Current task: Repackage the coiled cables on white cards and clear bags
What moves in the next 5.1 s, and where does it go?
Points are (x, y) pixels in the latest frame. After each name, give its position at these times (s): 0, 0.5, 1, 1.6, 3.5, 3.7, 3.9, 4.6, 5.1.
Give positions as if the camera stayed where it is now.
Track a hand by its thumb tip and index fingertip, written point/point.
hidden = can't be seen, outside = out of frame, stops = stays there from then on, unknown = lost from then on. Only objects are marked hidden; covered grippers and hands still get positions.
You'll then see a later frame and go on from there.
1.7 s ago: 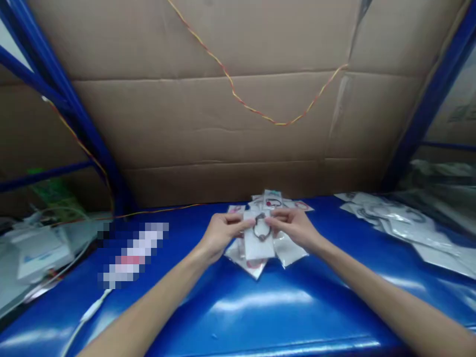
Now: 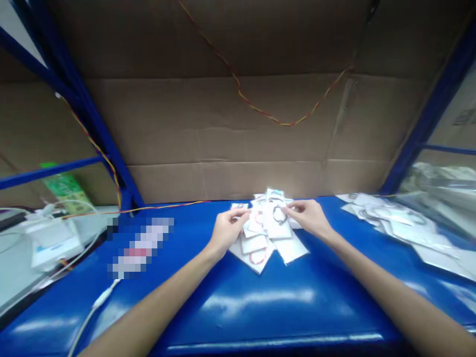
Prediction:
bagged white card with dark coiled cable: (278, 220) (277, 221) (285, 227) hidden (289, 253) (290, 249) (298, 253) (305, 254) (300, 253)
pile of bagged cable cards: (266, 231) (266, 231) (266, 231) (267, 227) (268, 226) (270, 227) (277, 227) (281, 227) (278, 223)
left hand: (251, 215)/(251, 212) (253, 222)/(256, 221) (248, 217)/(252, 214) (263, 242)/(259, 215) (256, 238)/(254, 211) (254, 234)/(251, 209) unknown
right hand: (283, 208)/(285, 212) (283, 209)/(289, 214) (289, 197)/(289, 202) (263, 244)/(266, 211) (266, 234)/(265, 216) (268, 228)/(266, 211) (269, 226)/(270, 200) (272, 240)/(271, 207) (267, 241)/(267, 206)

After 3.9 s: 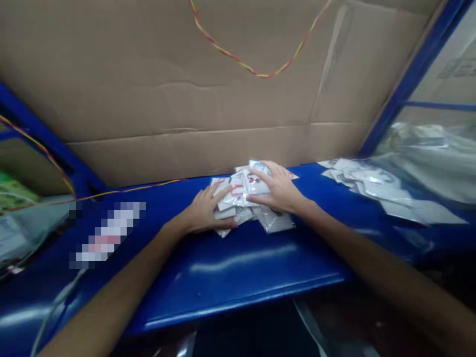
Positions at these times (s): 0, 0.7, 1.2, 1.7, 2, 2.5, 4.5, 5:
bagged white card with dark coiled cable: (276, 219) (283, 219) (278, 219) (276, 219) (293, 235) (310, 245) (295, 210) (310, 225)
pile of bagged cable cards: (246, 196) (250, 196) (247, 193) (248, 189) (261, 198) (270, 199) (273, 198) (281, 200)
right hand: (248, 197)/(249, 170) (252, 210)/(250, 178) (247, 212)/(246, 178) (246, 208)/(250, 180) (245, 214)/(240, 175) (254, 198)/(253, 180) (274, 188)/(276, 168) (272, 170)/(278, 165)

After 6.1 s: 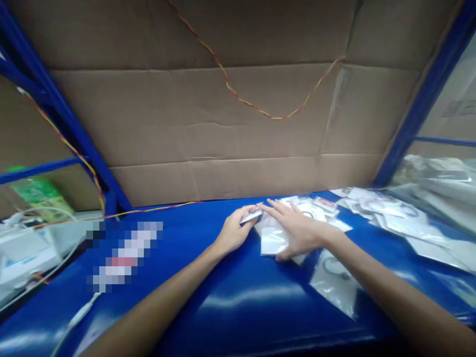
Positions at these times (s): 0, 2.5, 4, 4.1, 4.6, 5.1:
white card with black coiled cable: (251, 215) (246, 217) (255, 207) (246, 201) (219, 226) hidden
clear plastic bag: (251, 215) (249, 217) (256, 207) (261, 201) (265, 199) (254, 203)
right hand: (278, 263)/(258, 207) (255, 219)/(257, 216) (263, 206)/(261, 202) (267, 202)/(266, 199) (275, 197)/(274, 195) (263, 207)/(261, 201)

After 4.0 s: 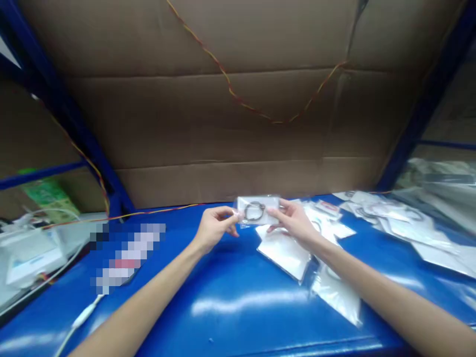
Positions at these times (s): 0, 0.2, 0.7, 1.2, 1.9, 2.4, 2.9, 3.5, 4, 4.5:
white card with black coiled cable: (257, 210) (247, 205) (220, 229) hidden hidden (206, 222) stops
clear plastic bag: (258, 210) (263, 204) (267, 203) (256, 206) (239, 209) (239, 205) (244, 213) (250, 224) stops
white card with pale coiled cable: hidden hidden hidden hidden (285, 253) (277, 245) (271, 204) (259, 207) stops
clear plastic bag: hidden hidden hidden hidden (285, 253) (277, 245) (271, 203) (256, 206) stops
left hand: (245, 215)/(239, 218) (236, 209)/(233, 211) (217, 213)/(219, 207) unknown
right hand: (265, 209)/(263, 206) (269, 205)/(268, 202) (276, 200)/(276, 198) (265, 210)/(263, 204) (273, 206)/(272, 208) (271, 260)/(264, 239) (281, 197)/(281, 203) (268, 209)/(265, 210) (271, 207)/(267, 205) (271, 207)/(267, 207)

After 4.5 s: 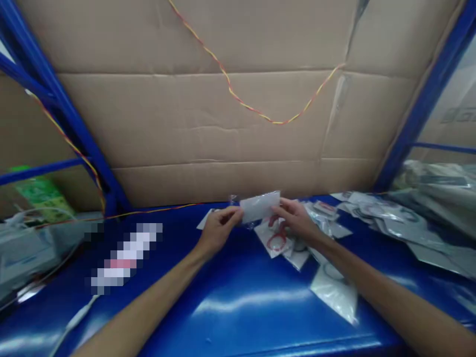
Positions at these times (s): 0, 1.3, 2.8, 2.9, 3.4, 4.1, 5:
white card with pale coiled cable: (260, 206) (211, 209) stops
clear plastic bag: (257, 206) (248, 232) hidden hidden hidden (247, 235) (247, 235)
white card with red coiled cable: (274, 240) (274, 240) (268, 232) (265, 228) (268, 225) (260, 213) (257, 206)
clear plastic bag: (274, 240) (274, 240) (268, 232) (265, 228) (265, 221) (260, 213) (255, 206)
left hand: (245, 212)/(247, 219) (244, 227)/(242, 229) (252, 240)/(267, 236) (253, 239)/(266, 232) (254, 231)/(264, 219) (241, 211)/(240, 203) (239, 209)/(233, 209)
right hand: (270, 207)/(266, 207) (273, 221)/(273, 215) (269, 207)/(262, 208) (269, 209)/(262, 201) (264, 219)/(255, 212) (269, 215)/(268, 199) (277, 213)/(266, 210)

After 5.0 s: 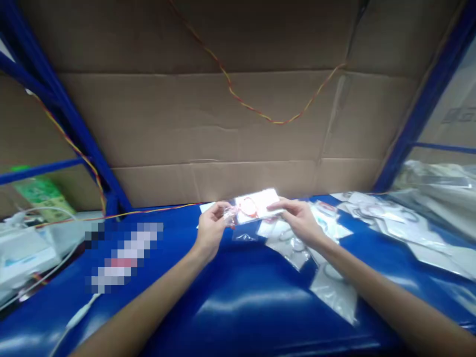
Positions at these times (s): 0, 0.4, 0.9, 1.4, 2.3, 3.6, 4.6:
white card with red coiled cable: (257, 206) (257, 206) (247, 206) (209, 227) (205, 229) stops
clear plastic bag: (255, 206) (257, 206) (265, 201) (258, 223) (249, 224) (246, 233) (246, 233)
bagged white card with pink coiled cable: hidden hidden hidden hidden (278, 197) (261, 205) (258, 207)
left hand: (239, 210)/(233, 209) (242, 210)/(240, 214) (234, 206)/(232, 210) (208, 213)/(205, 207) (255, 239)/(258, 230) (246, 213)/(246, 219) (242, 212)/(242, 219)
right hand: (277, 213)/(266, 210) (272, 211)/(264, 205) (279, 203)/(272, 196) (271, 218)/(263, 204) (290, 196)/(283, 191) (277, 200)/(276, 197) (273, 207)/(275, 200)

